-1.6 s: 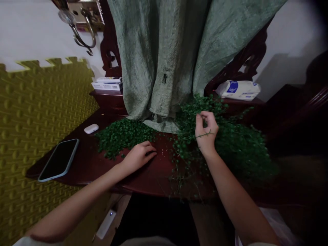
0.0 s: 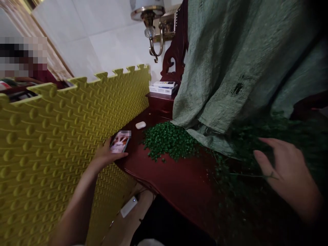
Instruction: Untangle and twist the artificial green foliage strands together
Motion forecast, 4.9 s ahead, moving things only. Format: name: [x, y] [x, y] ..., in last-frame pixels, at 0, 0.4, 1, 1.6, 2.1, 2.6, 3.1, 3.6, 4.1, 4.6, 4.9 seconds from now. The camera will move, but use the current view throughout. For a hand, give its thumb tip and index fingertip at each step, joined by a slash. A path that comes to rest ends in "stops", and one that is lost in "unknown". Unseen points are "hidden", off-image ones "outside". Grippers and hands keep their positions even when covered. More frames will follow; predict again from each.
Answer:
smartphone in light blue case: [132, 143] [143, 141] [186, 154] [186, 156] stops
right hand: [257, 153]/[257, 137] [193, 161]/[199, 138] [192, 147]/[186, 138] [193, 153]/[185, 139] [195, 148]/[185, 140] [193, 147]/[189, 141] [196, 138]/[193, 143] [200, 137]/[193, 142] [198, 138]/[191, 141] [194, 142]/[188, 141] [187, 149]/[185, 141]

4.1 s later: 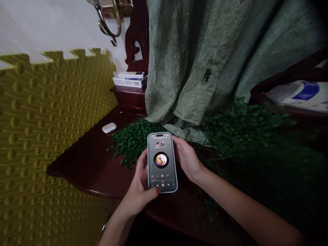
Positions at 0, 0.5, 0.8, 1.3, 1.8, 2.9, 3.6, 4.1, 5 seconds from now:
right hand: [172, 136]/[165, 141] [169, 141]/[162, 141] [162, 151]/[160, 141] [164, 152]/[160, 142] [163, 157]/[159, 141] [164, 157]/[158, 139] [162, 155]/[159, 142] [167, 145]/[164, 131] [172, 141]/[170, 128]

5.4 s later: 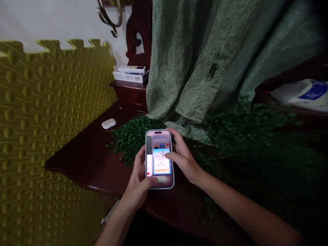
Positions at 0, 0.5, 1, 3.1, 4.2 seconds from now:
smartphone in light blue case: [159, 159] [160, 159] [157, 158] [141, 166] [117, 163]
left hand: [160, 176]/[148, 146] [160, 181]/[149, 146] [156, 183]/[145, 145] [129, 179]/[130, 149] [109, 162]/[122, 142]
right hand: [166, 155]/[166, 130] [162, 147]/[167, 132] [167, 159]/[164, 128] outside [211, 245]/[197, 237]

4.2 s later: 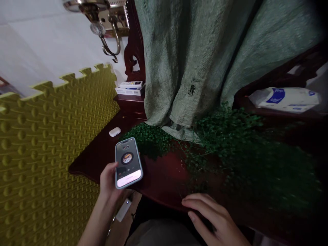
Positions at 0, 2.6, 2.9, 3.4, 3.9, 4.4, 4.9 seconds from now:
smartphone in light blue case: [128, 163] [93, 158] stops
thin artificial green foliage strand: [194, 161] [194, 161] [194, 161] [191, 144] [191, 147] stops
right hand: [192, 212]/[182, 206] [202, 178]/[197, 172] [193, 185]/[185, 180] [192, 145]/[192, 145] [192, 148]/[193, 145] [193, 152]/[192, 149] [193, 150]/[190, 150]

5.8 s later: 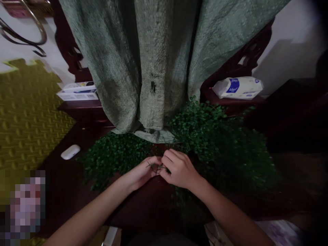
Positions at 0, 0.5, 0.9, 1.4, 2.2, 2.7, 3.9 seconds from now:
thin artificial green foliage strand: [159, 168] [158, 172] [169, 161] [176, 150] [163, 159] [166, 160] [167, 165]
left hand: [160, 164]/[159, 166] [165, 164]/[163, 169] [153, 150]/[150, 154] [136, 146]/[137, 144] [164, 160]/[162, 159] [166, 162]/[164, 162] [157, 163]/[158, 168]
right hand: [164, 164]/[164, 168] [164, 168]/[164, 172] [171, 155]/[170, 159] [174, 151]/[174, 156] [166, 161]/[164, 159] [164, 161]/[165, 161] [170, 163]/[172, 169]

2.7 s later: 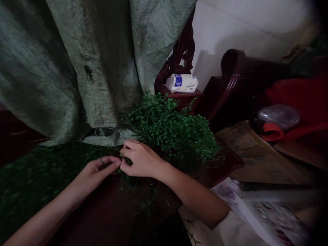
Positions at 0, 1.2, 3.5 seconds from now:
left hand: [124, 162]/[123, 163] [110, 165]/[110, 172] [104, 181]/[109, 178]
right hand: [122, 161]/[124, 161] [127, 162]/[129, 166] [138, 166]/[132, 174]

